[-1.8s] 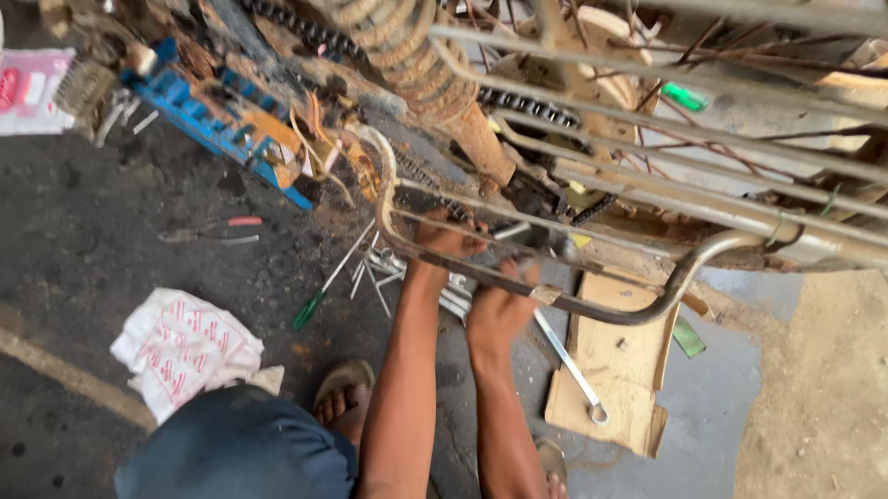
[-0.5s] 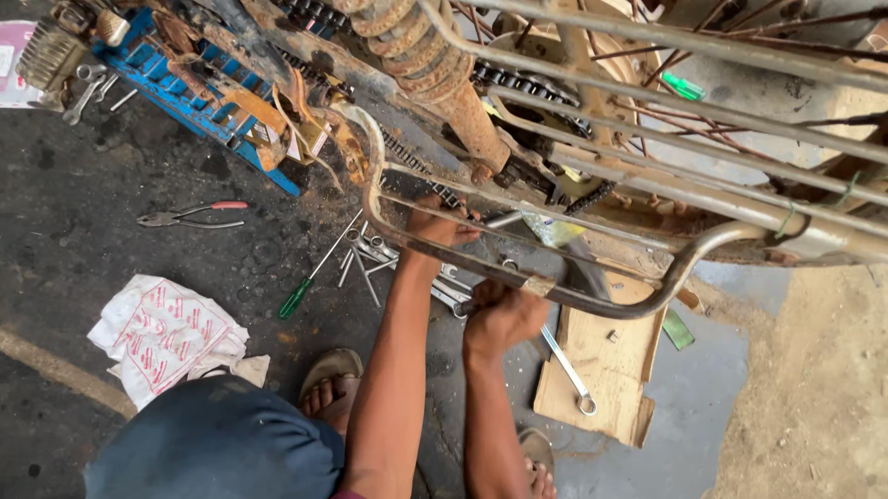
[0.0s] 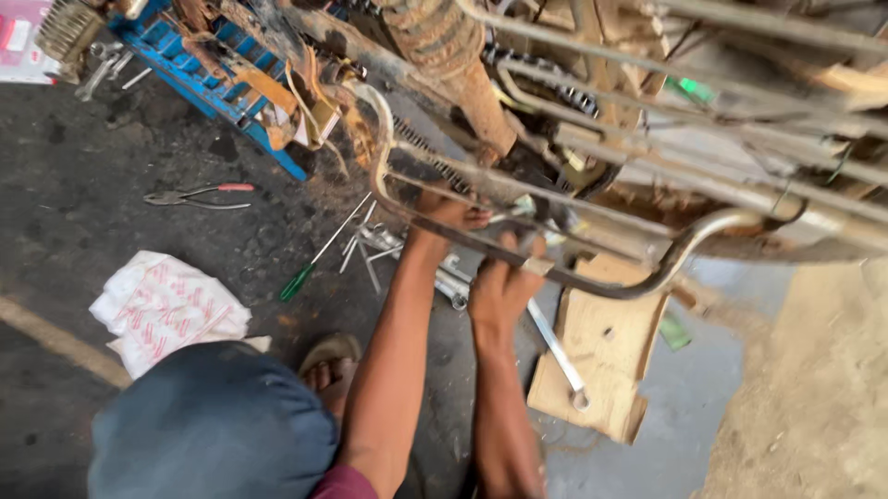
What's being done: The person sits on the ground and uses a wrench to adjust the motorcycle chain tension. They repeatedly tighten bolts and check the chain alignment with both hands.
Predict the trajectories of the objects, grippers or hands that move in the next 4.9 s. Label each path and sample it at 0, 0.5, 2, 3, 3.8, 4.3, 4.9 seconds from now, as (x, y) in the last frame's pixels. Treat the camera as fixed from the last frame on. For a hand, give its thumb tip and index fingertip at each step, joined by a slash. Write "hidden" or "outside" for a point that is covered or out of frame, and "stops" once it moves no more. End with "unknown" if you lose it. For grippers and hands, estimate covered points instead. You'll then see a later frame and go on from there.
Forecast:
steel-handled hammer: (516, 256) (505, 297) (488, 303) stops
black motorcycle drive chain: (452, 180) (459, 180) (492, 147) (488, 141) (484, 149) (485, 149) (464, 134)
left hand: (480, 188)/(475, 193) (459, 169)/(482, 198) (524, 162)/(514, 172) (515, 160)/(517, 160) (510, 173)/(511, 172) (510, 177)/(511, 167) (467, 122)/(455, 114)
right hand: (511, 238)/(504, 240) (488, 282)/(496, 309) (599, 199)/(607, 197) (592, 195)/(608, 184) (538, 202)/(549, 198) (528, 187)/(549, 175) (529, 182)/(541, 174)

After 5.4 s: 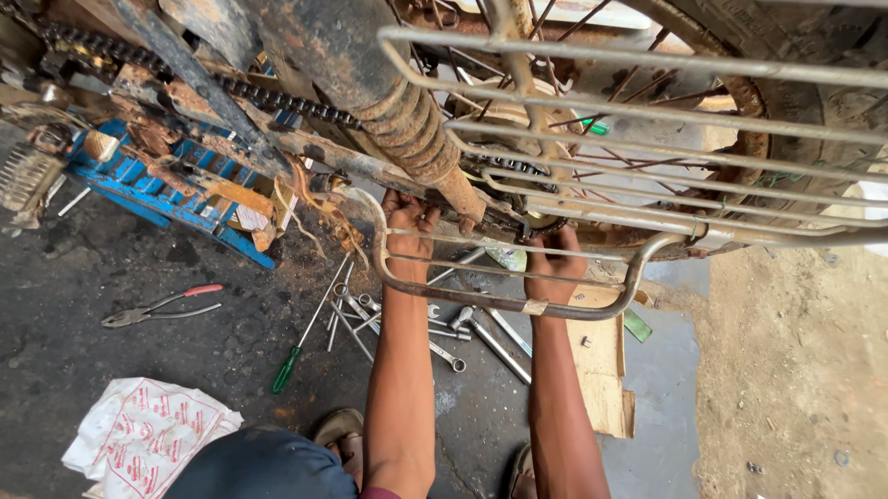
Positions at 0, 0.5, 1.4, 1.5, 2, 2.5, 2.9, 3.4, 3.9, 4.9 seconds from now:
black motorcycle drive chain: (430, 202) (434, 204) (432, 205) (436, 204) (434, 202) (435, 201) (440, 203) (446, 205) (441, 200) (422, 253)
left hand: (419, 201)/(407, 189) (413, 186)/(410, 191) (412, 193)/(415, 199) (427, 194)/(415, 198) (437, 204)/(423, 200) (443, 210)/(428, 204) (448, 206)/(438, 197) (457, 210)/(444, 206) (467, 209)/(462, 198) (416, 230)/(417, 231)
right hand: (533, 236)/(541, 231) (530, 232)/(536, 218) (499, 224)/(504, 218) (495, 226)/(508, 220) (494, 229)/(507, 219) (497, 231)/(503, 227) (530, 253)/(544, 238) (545, 236)/(553, 241) (556, 239)/(557, 242) (485, 347)/(492, 360)

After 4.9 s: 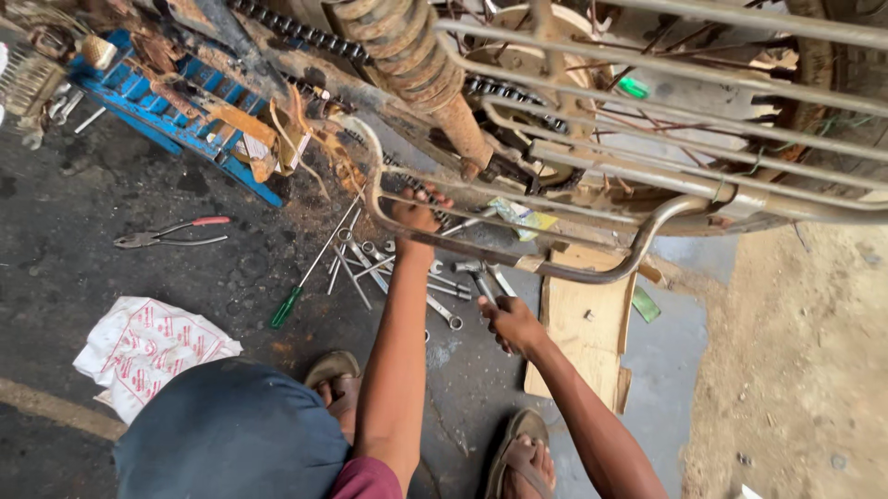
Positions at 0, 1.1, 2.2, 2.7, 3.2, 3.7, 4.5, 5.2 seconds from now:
steel-handled hammer: (488, 297) (544, 264) (564, 277) (473, 233) (572, 292) (521, 278) (512, 280) (548, 283)
right hand: (488, 309)/(493, 322) (554, 266)/(520, 261) (578, 291)/(536, 266) (482, 240)/(487, 236) (585, 311)/(552, 284) (550, 288)/(525, 268) (521, 291)/(499, 274) (551, 278)/(527, 273)

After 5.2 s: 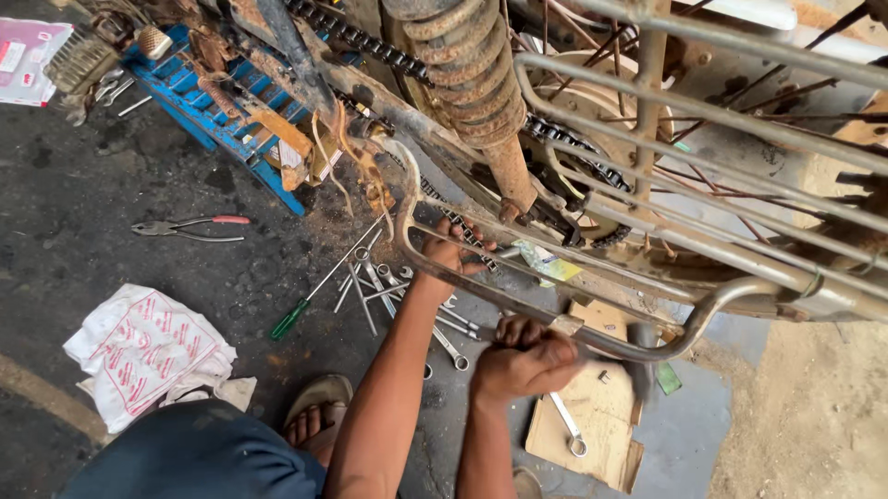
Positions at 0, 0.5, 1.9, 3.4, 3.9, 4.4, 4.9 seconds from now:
steel-handled hammer: (576, 352) (531, 311) (522, 348) (507, 375) stops
black motorcycle drive chain: (468, 236) (470, 235) (487, 241) (514, 202) (499, 192) stops
left hand: (468, 226)/(463, 229) (467, 224)/(464, 229) (482, 233)/(483, 232) (550, 220)/(549, 204) (530, 215)/(515, 189) (528, 209)/(509, 211) (522, 203)/(506, 210)
right hand: (576, 343)/(549, 333) (527, 302)/(516, 302) (530, 331)/(525, 338) (636, 247)/(651, 241) (606, 252)/(612, 244) (595, 259)/(601, 258) (570, 239)/(577, 253)

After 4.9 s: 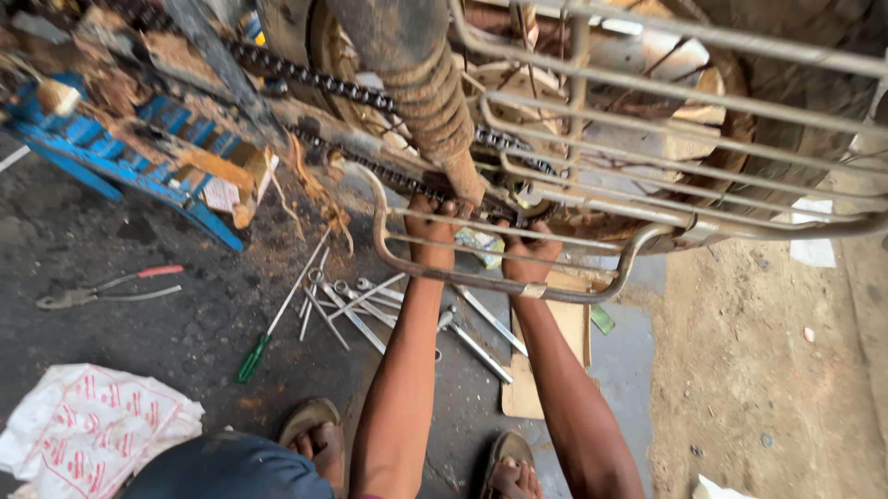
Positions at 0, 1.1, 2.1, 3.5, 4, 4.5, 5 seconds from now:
left hand: (455, 196)/(443, 205) (446, 203)/(434, 199) (435, 208)/(438, 200) (444, 200)/(432, 205) (446, 200)/(434, 198) (446, 199)/(436, 201) (447, 192)/(433, 204)
right hand: (501, 220)/(509, 231) (482, 223)/(492, 223) (567, 332)/(573, 334) (470, 206)/(463, 200) (472, 203)/(468, 200) (470, 207)/(468, 210) (473, 206)/(469, 210)

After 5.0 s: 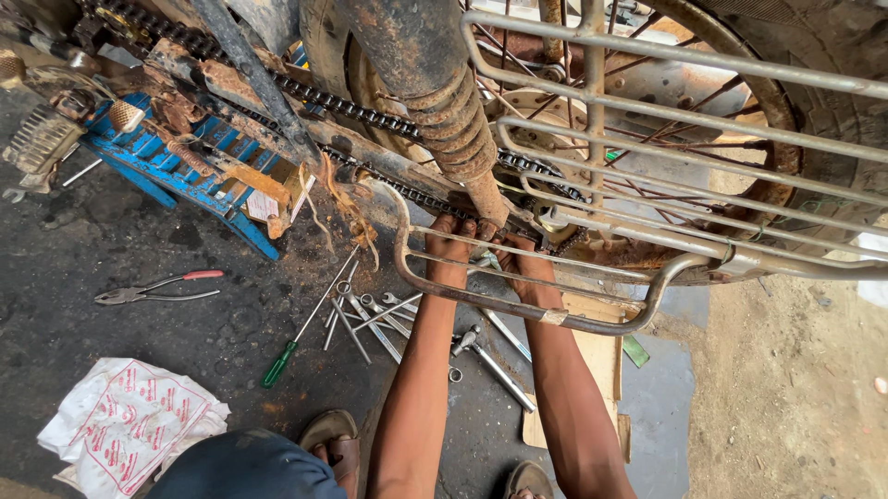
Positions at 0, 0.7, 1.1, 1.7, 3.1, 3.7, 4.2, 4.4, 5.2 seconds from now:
black motorcycle drive chain: (444, 207) (445, 202) (446, 206) (453, 214) (460, 216) (461, 215) (466, 217) (466, 214) (482, 221)
left hand: (478, 211)/(463, 223) (482, 208)/(478, 208) (486, 215)/(476, 214) (492, 224)/(480, 227) (497, 223)/(495, 230) (504, 223)/(501, 225) (502, 227)/(496, 221) (498, 226)/(495, 223) (512, 229)/(504, 225)
right hand: (505, 226)/(501, 230) (537, 263)/(544, 260) (529, 253)/(541, 252) (518, 255)/(529, 258) (558, 250)/(561, 244) (560, 251)/(563, 244) (553, 250)/(561, 253) (550, 249)/(552, 248) (562, 253)/(563, 253)

